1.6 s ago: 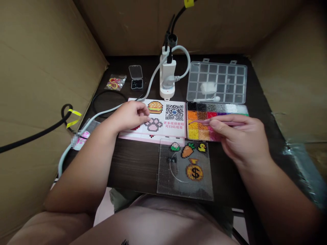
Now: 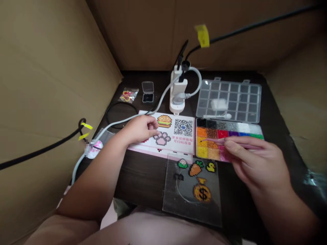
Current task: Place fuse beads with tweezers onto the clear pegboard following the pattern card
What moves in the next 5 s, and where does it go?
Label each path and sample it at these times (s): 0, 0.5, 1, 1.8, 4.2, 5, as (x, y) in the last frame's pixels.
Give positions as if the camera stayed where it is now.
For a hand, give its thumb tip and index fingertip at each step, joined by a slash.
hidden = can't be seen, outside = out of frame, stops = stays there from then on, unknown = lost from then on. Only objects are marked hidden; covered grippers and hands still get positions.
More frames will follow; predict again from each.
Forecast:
pink tweezers: (227, 142) (232, 168) (204, 193) (200, 195) (199, 186) (197, 188)
left hand: (159, 134)/(156, 131) (159, 134)/(156, 130) (159, 134)/(156, 130) (159, 133)/(155, 131) (149, 116)/(132, 126) (154, 123)/(139, 128)
right hand: (223, 141)/(230, 137) (218, 162)/(223, 162) (204, 193)/(199, 196) (206, 193)/(197, 198) (210, 206)/(205, 199) (201, 193)/(195, 191)

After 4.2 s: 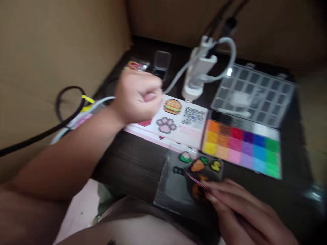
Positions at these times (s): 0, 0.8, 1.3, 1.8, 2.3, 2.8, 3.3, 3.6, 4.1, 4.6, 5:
pink tweezers: (203, 186) (206, 190) (207, 190) (206, 188) (206, 191) (203, 186) (204, 187) (205, 188) (205, 188) (203, 189) (198, 190)
left hand: (164, 92)/(141, 99) (166, 104)/(148, 105) (170, 107)/(162, 104) (167, 123)/(159, 119) (167, 123)/(162, 120) (167, 123)/(162, 120) (167, 122)/(162, 120) (167, 122)/(162, 119) (165, 120)/(162, 119) (164, 122)/(163, 119) (164, 123)/(163, 118)
right hand: (212, 209)/(212, 202) (208, 195)/(207, 193) (218, 195)/(211, 195) (218, 199)/(208, 197) (213, 195)/(208, 195) (212, 196)/(208, 196) (216, 195)/(208, 194) (216, 196)/(208, 195) (218, 196)/(209, 196) (210, 195)/(207, 194) (205, 198)/(201, 198)

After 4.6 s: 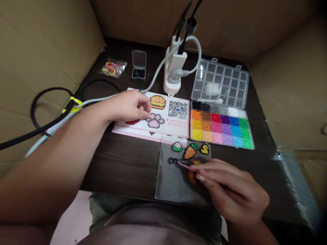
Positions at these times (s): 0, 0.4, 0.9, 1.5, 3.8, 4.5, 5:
pink tweezers: (194, 169) (190, 171) (191, 173) (191, 172) (263, 116) (235, 103) (221, 103)
right hand: (201, 174)/(198, 171) (198, 178)/(194, 176) (200, 173)/(194, 176) (200, 174)/(194, 176) (246, 112)/(251, 107) (225, 99)/(222, 101) (214, 102)/(212, 103)

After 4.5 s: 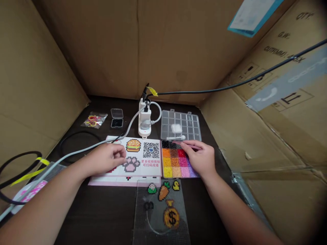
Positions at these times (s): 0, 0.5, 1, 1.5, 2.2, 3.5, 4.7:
pink tweezers: (188, 145) (179, 146) (179, 146) (182, 145) (182, 146) (180, 146) (172, 213)
right hand: (180, 143)/(181, 143) (174, 145)/(174, 145) (173, 145)/(172, 145) (177, 144)/(178, 144) (177, 144)/(177, 145) (176, 144)/(176, 145) (176, 216)/(171, 216)

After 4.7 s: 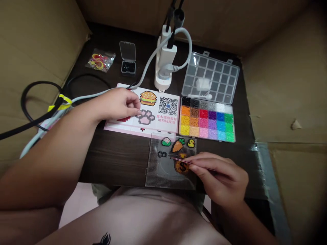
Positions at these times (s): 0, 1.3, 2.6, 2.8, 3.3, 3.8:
pink tweezers: (188, 162) (177, 163) stops
right hand: (191, 165)/(189, 164) (180, 166)/(174, 165) stops

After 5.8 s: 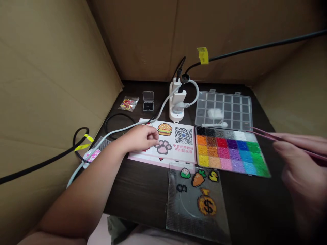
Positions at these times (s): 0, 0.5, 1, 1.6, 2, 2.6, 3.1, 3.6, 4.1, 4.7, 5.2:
pink tweezers: hidden hidden hidden (245, 137) (223, 135) (220, 135) (220, 135) (242, 142) (206, 198) (201, 199) (200, 200)

